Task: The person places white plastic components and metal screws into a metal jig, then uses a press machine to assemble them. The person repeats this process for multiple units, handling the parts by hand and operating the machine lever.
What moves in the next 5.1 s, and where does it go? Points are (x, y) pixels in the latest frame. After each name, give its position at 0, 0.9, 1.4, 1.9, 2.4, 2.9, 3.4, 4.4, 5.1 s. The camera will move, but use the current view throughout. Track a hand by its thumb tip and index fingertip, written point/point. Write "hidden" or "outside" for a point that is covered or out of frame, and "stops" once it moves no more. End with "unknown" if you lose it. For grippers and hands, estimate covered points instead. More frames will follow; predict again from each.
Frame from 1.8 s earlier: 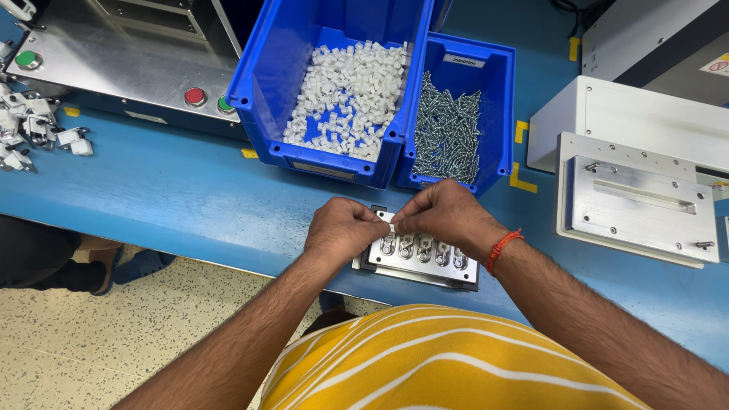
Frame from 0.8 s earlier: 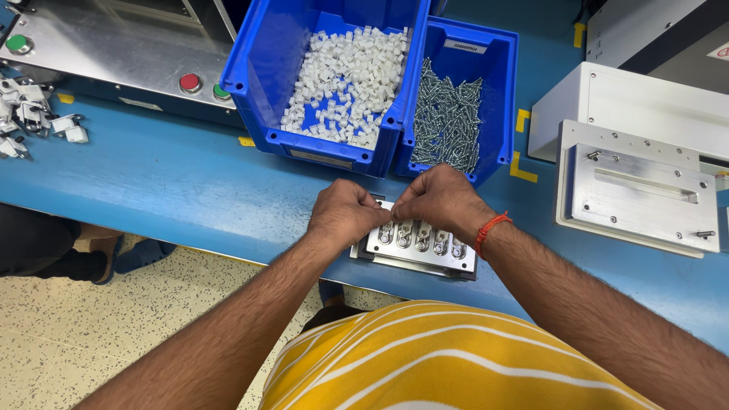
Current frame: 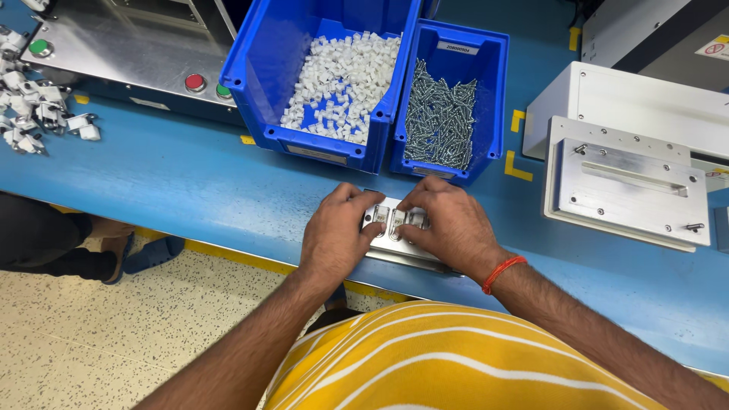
five-slot metal jig plate: (408, 232) (408, 232) (408, 232) (408, 232) (408, 232) (408, 232) (408, 232) (408, 229) (523, 324)
bunch of white plastic components: (380, 219) (395, 222) (408, 225) (377, 208) (384, 201) (327, 215) (37, 146) hidden hidden
bunch of white plastic components: (416, 221) (439, 230) (449, 232) (448, 230) (422, 133) (346, 208) (44, 140) hidden hidden
left hand: (382, 231)/(379, 201) (405, 215)/(406, 200) (410, 234)/(409, 213) (377, 198)/(387, 198) (365, 168)/(393, 172) (312, 180)/(338, 181) (27, 153)/(54, 138) (382, 268)/(369, 193) (365, 274)/(361, 203)
right hand: (401, 233)/(404, 212) (430, 241)/(436, 219) (450, 244)/(456, 218) (446, 243)/(455, 219) (414, 156)/(419, 137) (342, 226)/(328, 174) (427, 252)/(429, 208) (434, 270)/(434, 206) (518, 367)/(558, 305)

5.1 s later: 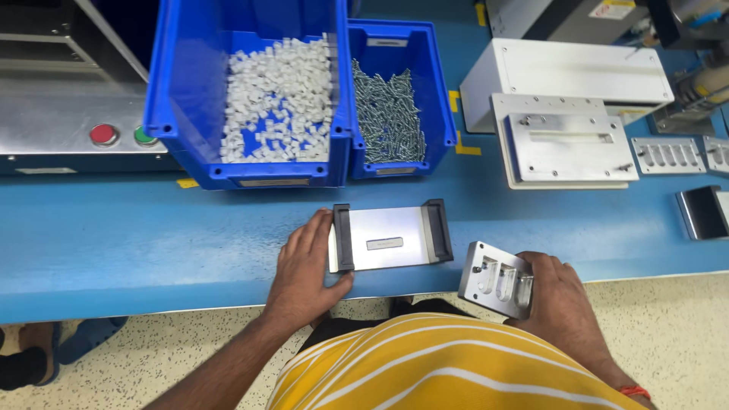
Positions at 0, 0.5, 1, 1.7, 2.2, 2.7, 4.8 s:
five-slot metal jig plate: (509, 285) (547, 233) (566, 175) (609, 176) stops
left hand: (349, 281)/(325, 213) (324, 277)/(270, 234) outside (408, 382)/(391, 368) outside (485, 382)/(464, 369) outside
right hand: (509, 321)/(527, 256) (551, 253)/(533, 215) (562, 196)/(540, 148) (593, 294)/(595, 258) (662, 392)/(662, 380) (693, 390)/(680, 380) (707, 180)/(709, 127)

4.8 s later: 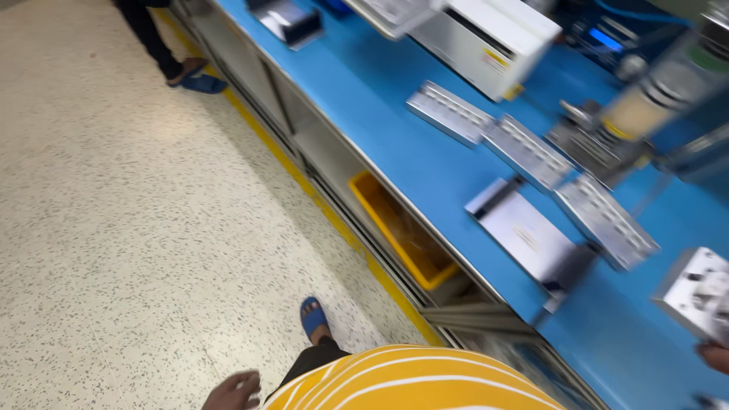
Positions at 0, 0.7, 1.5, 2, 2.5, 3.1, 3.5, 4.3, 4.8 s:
metal jig plate with white parts: (700, 294) (474, 73) (429, 20) (414, 14) (422, 42) outside outside outside outside
left hand: (266, 359)/(264, 359) (220, 297)/(223, 302) (197, 221)/(199, 228) (220, 162)/(225, 169) (297, 42)/(303, 34) (368, 35)/outside (360, 38)/(399, 0) (288, 85)/(302, 81) unknown
right hand: (634, 328)/(684, 270) (458, 110)/(495, 59) (426, 70)/(454, 35) (416, 86)/(481, 39) (443, 122)/(505, 86) (429, 85)/(479, 57) (413, 90)/(468, 63) (533, 79)/(562, 74) outside

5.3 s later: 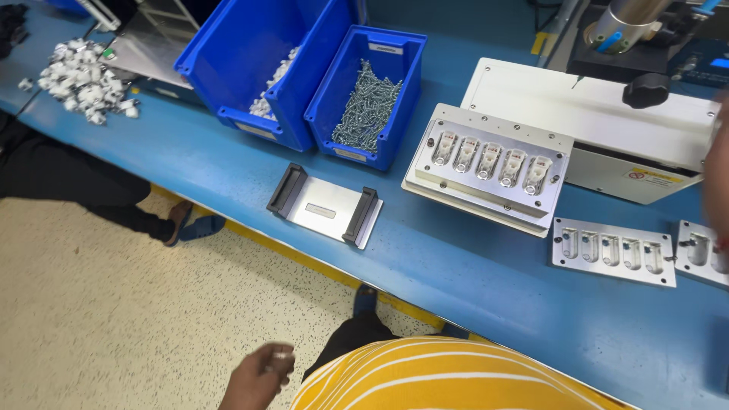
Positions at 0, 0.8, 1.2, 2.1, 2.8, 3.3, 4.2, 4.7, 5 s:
left hand: (292, 357)/(291, 351) (392, 140)/(394, 103) (395, 146)/(389, 129) (379, 111)/(389, 97) (381, 103)/(392, 104) (381, 98)/(390, 99) (484, 253)/(489, 271) (470, 243)/(473, 267) (472, 235)/(484, 257)
right hand: (717, 104)/(716, 105) (512, 333)/(606, 310) (519, 339)/(615, 314) (529, 340)/(623, 314) (531, 340)/(625, 314) (532, 340)/(626, 313) (487, 210)/(477, 252) (483, 239)/(502, 254) (496, 254)/(507, 242)

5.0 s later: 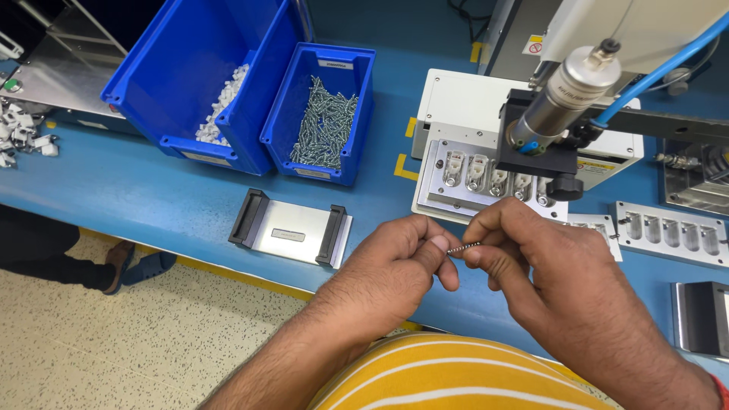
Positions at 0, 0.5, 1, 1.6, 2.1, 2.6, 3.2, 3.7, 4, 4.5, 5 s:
handful of metal screws: hidden hidden hidden hidden hidden hidden (434, 247) (408, 264) (405, 256) (418, 242) (430, 184)
metal screw: (462, 247) (464, 243) (483, 241) (596, 176) (581, 179) hidden hidden hidden hidden hidden hidden
metal screw: hidden hidden hidden hidden hidden hidden hidden (570, 195) (603, 178) hidden hidden
left hand: (448, 239)/(460, 259) (453, 237)/(462, 257) (471, 233)/(478, 260) (442, 225)/(450, 238) (430, 211)/(454, 235) (441, 224)/(458, 239) (480, 244)/(476, 261) (451, 219)/(455, 236) (415, 246)/(437, 232) (426, 226)/(446, 213) (437, 195)/(444, 158)
right hand: (472, 254)/(479, 241) (474, 260)/(472, 238) (503, 261)/(500, 236) (611, 180)/(619, 172) (598, 189)/(604, 182) (603, 198)/(610, 172) (497, 266)/(488, 242) (589, 212)/(590, 199) (614, 189)/(628, 179) (619, 171)/(643, 147) (459, 190)/(463, 172)

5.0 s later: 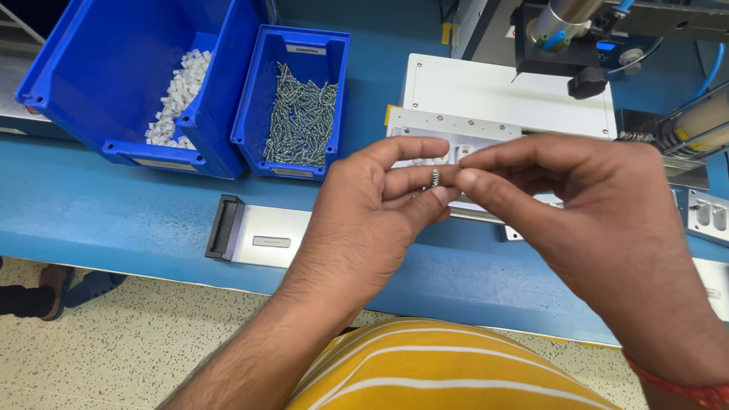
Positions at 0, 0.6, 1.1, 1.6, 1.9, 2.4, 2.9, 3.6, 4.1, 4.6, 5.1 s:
handful of metal screws: (434, 181) (411, 188) (372, 195) (373, 207) (392, 176) hidden hidden (373, 200) (348, 197) (326, 195) (321, 215)
metal screw: hidden hidden (474, 146) (460, 160) hidden hidden hidden hidden hidden hidden hidden
metal screw: hidden hidden hidden hidden hidden hidden (449, 133) (432, 154) hidden hidden hidden
metal screw: hidden hidden hidden hidden hidden hidden hidden hidden (395, 187) (430, 136) (415, 148)
left hand: (445, 193)/(445, 152) (430, 191)/(433, 147) (372, 178)/(386, 152) (381, 181)/(380, 138) (392, 181)/(397, 98) (402, 201)/(439, 80) (371, 154)/(348, 71) (369, 183)/(342, 112) (387, 187)/(366, 88) (324, 171)/(320, 143) (308, 171)/(321, 175)
right hand: (469, 186)/(468, 167) (437, 183)/(442, 172) (487, 148)/(496, 137) (467, 164)/(473, 151) (439, 176)/(446, 160) (430, 181)/(430, 181) (461, 143)/(467, 126) (433, 152)/(432, 130) (402, 195)/(394, 180) (442, 138)/(446, 129) (425, 154)/(430, 144)

